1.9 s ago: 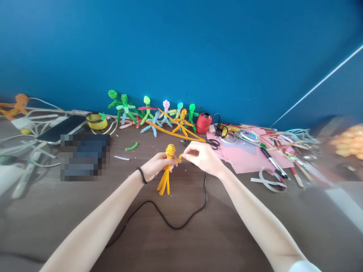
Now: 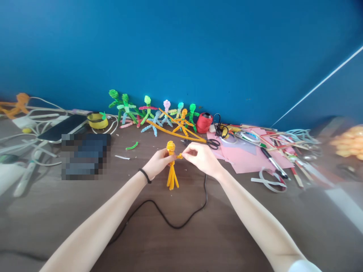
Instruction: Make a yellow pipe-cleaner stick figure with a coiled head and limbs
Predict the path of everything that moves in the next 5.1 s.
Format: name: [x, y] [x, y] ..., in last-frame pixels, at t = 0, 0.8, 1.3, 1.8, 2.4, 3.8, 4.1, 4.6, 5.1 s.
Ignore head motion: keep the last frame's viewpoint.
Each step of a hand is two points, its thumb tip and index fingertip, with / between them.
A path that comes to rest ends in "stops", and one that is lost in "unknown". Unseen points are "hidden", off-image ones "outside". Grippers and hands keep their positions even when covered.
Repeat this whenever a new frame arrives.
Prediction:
yellow pipe-cleaner stick figure: [172, 162] [172, 164] [173, 168] [170, 161] [173, 167] [174, 168] [175, 166] [178, 165] [178, 170]
left hand: [179, 156]/[175, 159] [178, 158]/[178, 158] [181, 165]/[180, 167] [176, 155]/[174, 157] [180, 163]/[179, 163] [181, 163]/[179, 162] [179, 162]/[179, 160] [182, 161]/[180, 161] [181, 165]/[181, 167]
right hand: [184, 155]/[184, 158] [180, 164]/[182, 165] [184, 161]/[184, 162] [179, 161]/[177, 162] [183, 160]/[182, 161] [181, 160]/[182, 161] [181, 162]/[183, 163] [182, 160]/[185, 161] [186, 165]/[183, 164]

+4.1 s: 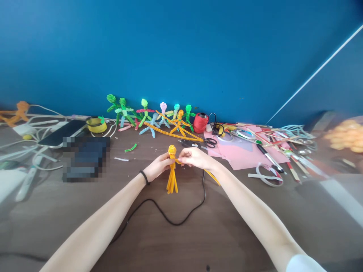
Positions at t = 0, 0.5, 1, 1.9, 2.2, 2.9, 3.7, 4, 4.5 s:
right hand: [178, 161]/[180, 162] [179, 159]/[182, 160] [183, 163]/[180, 163] [180, 160]/[181, 160] [181, 163]/[180, 160] [179, 161]/[179, 161] [179, 162]/[177, 157] [178, 162]/[175, 158] [179, 162]/[172, 160]

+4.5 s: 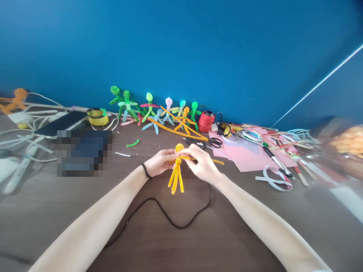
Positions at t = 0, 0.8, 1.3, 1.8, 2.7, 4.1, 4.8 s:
yellow pipe-cleaner stick figure: [178, 164] [180, 164] [185, 169] [183, 164] [181, 161] [180, 160] [182, 164]
left hand: [182, 156]/[183, 156] [184, 157]/[186, 157] [191, 163]/[185, 163] [187, 156]/[181, 158] [184, 153]/[183, 153] [185, 152]/[182, 156] [188, 157]/[188, 159]
right hand: [186, 159]/[178, 156] [189, 164]/[187, 166] [192, 160]/[192, 162] [189, 158]/[188, 158] [187, 160]/[188, 158] [187, 161]/[188, 162] [186, 166]/[189, 161]

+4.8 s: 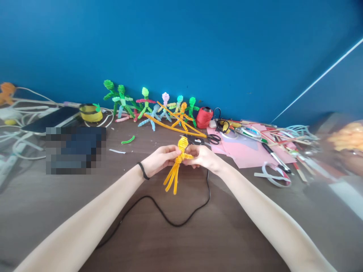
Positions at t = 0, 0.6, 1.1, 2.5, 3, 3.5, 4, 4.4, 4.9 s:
left hand: [184, 153]/[184, 155] [186, 157]/[183, 159] [188, 157]/[185, 157] [186, 161]/[186, 163] [184, 155]/[182, 157] [182, 155]/[182, 157] [185, 161]/[184, 163] [180, 154]/[179, 155] [181, 156]/[181, 158]
right hand: [182, 163]/[186, 157] [188, 156]/[187, 156] [189, 153]/[189, 155] [189, 155]/[187, 158] [188, 153]/[186, 158] [187, 161]/[186, 165] [188, 155]/[190, 160] [189, 154]/[186, 158] [185, 163]/[181, 166]

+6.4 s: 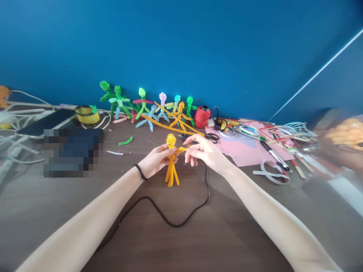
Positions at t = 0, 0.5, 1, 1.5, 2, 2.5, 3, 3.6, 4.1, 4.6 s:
left hand: [178, 150]/[178, 151] [179, 150]/[177, 150] [181, 157]/[180, 157] [183, 156]/[181, 157] [178, 148]/[178, 150] [180, 153]/[179, 156] [183, 161]/[181, 164] [184, 156]/[181, 157] stops
right hand: [187, 150]/[185, 146] [183, 157]/[186, 154] [183, 159]/[186, 159] [185, 154]/[187, 157] [184, 151]/[185, 150] [180, 160]/[182, 158] [184, 166]/[182, 166] [182, 155]/[183, 156] [181, 158]/[186, 155] [180, 158]/[180, 160]

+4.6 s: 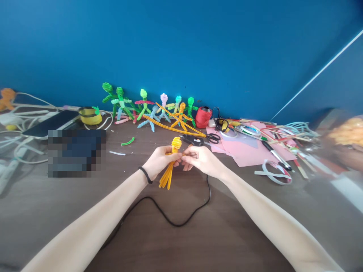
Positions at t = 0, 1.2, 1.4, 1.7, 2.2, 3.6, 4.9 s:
yellow pipe-cleaner stick figure: [172, 159] [179, 152] [180, 150] [176, 147] [179, 149] [181, 148] [183, 148]
left hand: [185, 154]/[182, 156] [182, 154]/[182, 151] [183, 156]/[184, 152] [180, 153]/[181, 149] [184, 158]/[180, 153] [181, 154]/[180, 161] [181, 154]/[179, 161]
right hand: [181, 159]/[182, 160] [188, 155]/[187, 157] [189, 152]/[188, 153] [181, 159]/[182, 156] [180, 163]/[181, 160] [184, 155]/[183, 163] [182, 155]/[184, 164]

